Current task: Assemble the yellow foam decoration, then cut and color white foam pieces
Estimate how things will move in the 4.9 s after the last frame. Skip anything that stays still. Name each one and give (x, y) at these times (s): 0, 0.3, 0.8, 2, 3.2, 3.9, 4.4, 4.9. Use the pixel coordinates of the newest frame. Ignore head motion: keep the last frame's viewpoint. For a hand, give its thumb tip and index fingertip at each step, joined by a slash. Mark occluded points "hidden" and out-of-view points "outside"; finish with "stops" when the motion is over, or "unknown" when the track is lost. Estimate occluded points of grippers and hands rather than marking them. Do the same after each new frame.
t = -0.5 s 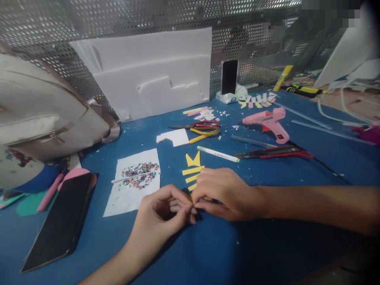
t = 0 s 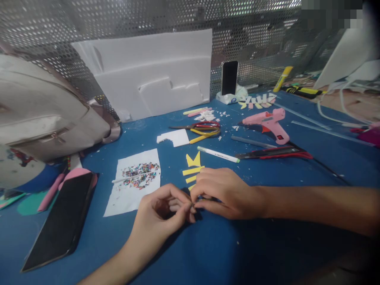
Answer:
left hand: (193, 203)/(191, 211) (193, 202)/(191, 210) (192, 203)/(190, 211) (192, 199)/(189, 207) (191, 202)/(192, 203) stops
right hand: (196, 206)/(196, 203) (197, 206)/(195, 203) (196, 206)/(197, 204) (196, 203)/(198, 202) (198, 199)/(198, 201) (197, 197)/(201, 203) (196, 197)/(200, 203) (198, 199)/(197, 199)

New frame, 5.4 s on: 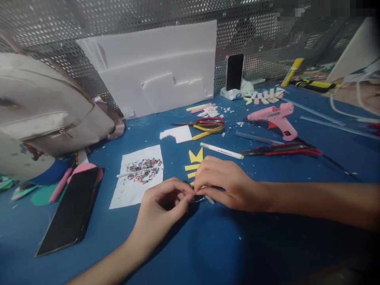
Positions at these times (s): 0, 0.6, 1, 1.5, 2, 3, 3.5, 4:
yellow foam fishbone keychain: (193, 174) (193, 173) (194, 173) (194, 173) (202, 174) (198, 196) (207, 198) (209, 193)
left hand: (193, 195)/(196, 199) (194, 196)/(195, 200) (193, 195)/(194, 199) (193, 197)/(195, 199) (189, 191)/(191, 196) (115, 168)/(165, 155) unknown
right hand: (199, 192)/(198, 194) (198, 193)/(197, 194) (201, 192)/(199, 194) (201, 192)/(201, 194) (199, 199)/(189, 177) (206, 162)/(195, 157) (212, 163)/(188, 175) (203, 188)/(201, 188)

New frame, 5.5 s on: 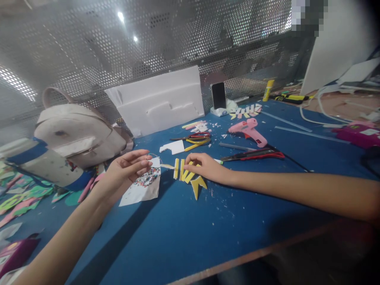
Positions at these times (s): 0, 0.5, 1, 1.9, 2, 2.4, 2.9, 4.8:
yellow foam fishbone keychain: (186, 173) (185, 172) (186, 173) (177, 187) (176, 185) (160, 165) (162, 155) (246, 112)
left hand: (146, 160)/(146, 154) (150, 163)/(148, 152) (150, 159)/(149, 153) (161, 155)/(158, 150) (157, 151)/(155, 146) (126, 137)/(164, 137) (142, 157)/(181, 165) (145, 164)/(169, 162)
right hand: (184, 167)/(186, 170) (184, 167)/(186, 170) (184, 167)/(185, 171) (167, 165)/(166, 162) (160, 158)/(162, 158) (146, 113)/(134, 121) (162, 85)/(145, 95) (270, 80)/(254, 85)

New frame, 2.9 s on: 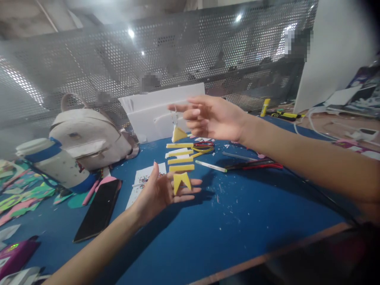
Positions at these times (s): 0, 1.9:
yellow foam fishbone keychain: (180, 158) (247, 125)
left hand: (159, 160)/(192, 170) (157, 167)/(179, 167)
right hand: (186, 101)/(172, 108) (268, 99)/(254, 103)

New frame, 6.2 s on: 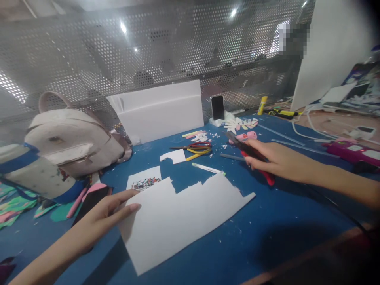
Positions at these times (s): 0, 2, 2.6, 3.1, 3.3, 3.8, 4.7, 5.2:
red and black utility knife: (252, 154) (263, 170) (240, 185) (241, 199) (241, 204) (242, 206) (255, 216) (256, 222)
right hand: (244, 160)/(238, 151) (231, 178)/(228, 179) (218, 188)/(209, 185) unknown

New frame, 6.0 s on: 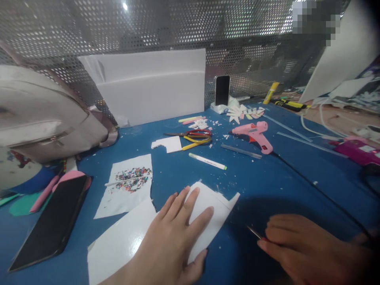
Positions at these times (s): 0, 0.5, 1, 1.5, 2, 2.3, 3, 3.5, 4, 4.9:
red and black utility knife: (265, 241) (306, 209) hidden hidden hidden (276, 185) (271, 180) (268, 178) (265, 163) (301, 181)
large white foam sheet: (155, 236) (155, 236) (159, 235) (166, 238) (166, 238) (165, 237) (160, 237) (163, 238) (166, 238) (166, 236)
thin white foam strip: (223, 199) (223, 199) (223, 199) (238, 204) (233, 181) hidden hidden hidden hidden hidden
left hand: (194, 247)/(214, 211) (194, 245)/(211, 211) (202, 258)/(214, 221) (209, 271)/(217, 230) (213, 280)/(218, 233) (208, 271)/(217, 227) outside/(241, 276) unknown
right hand: (275, 252)/(256, 252) (287, 200)/(307, 208) (243, 194)/(233, 178) (215, 186)/(215, 188) (221, 183)/(216, 185) (221, 155)/(218, 158) (215, 178)/(211, 175) (274, 188)/(274, 180) (260, 180)/(251, 167) (246, 191)/(242, 195)

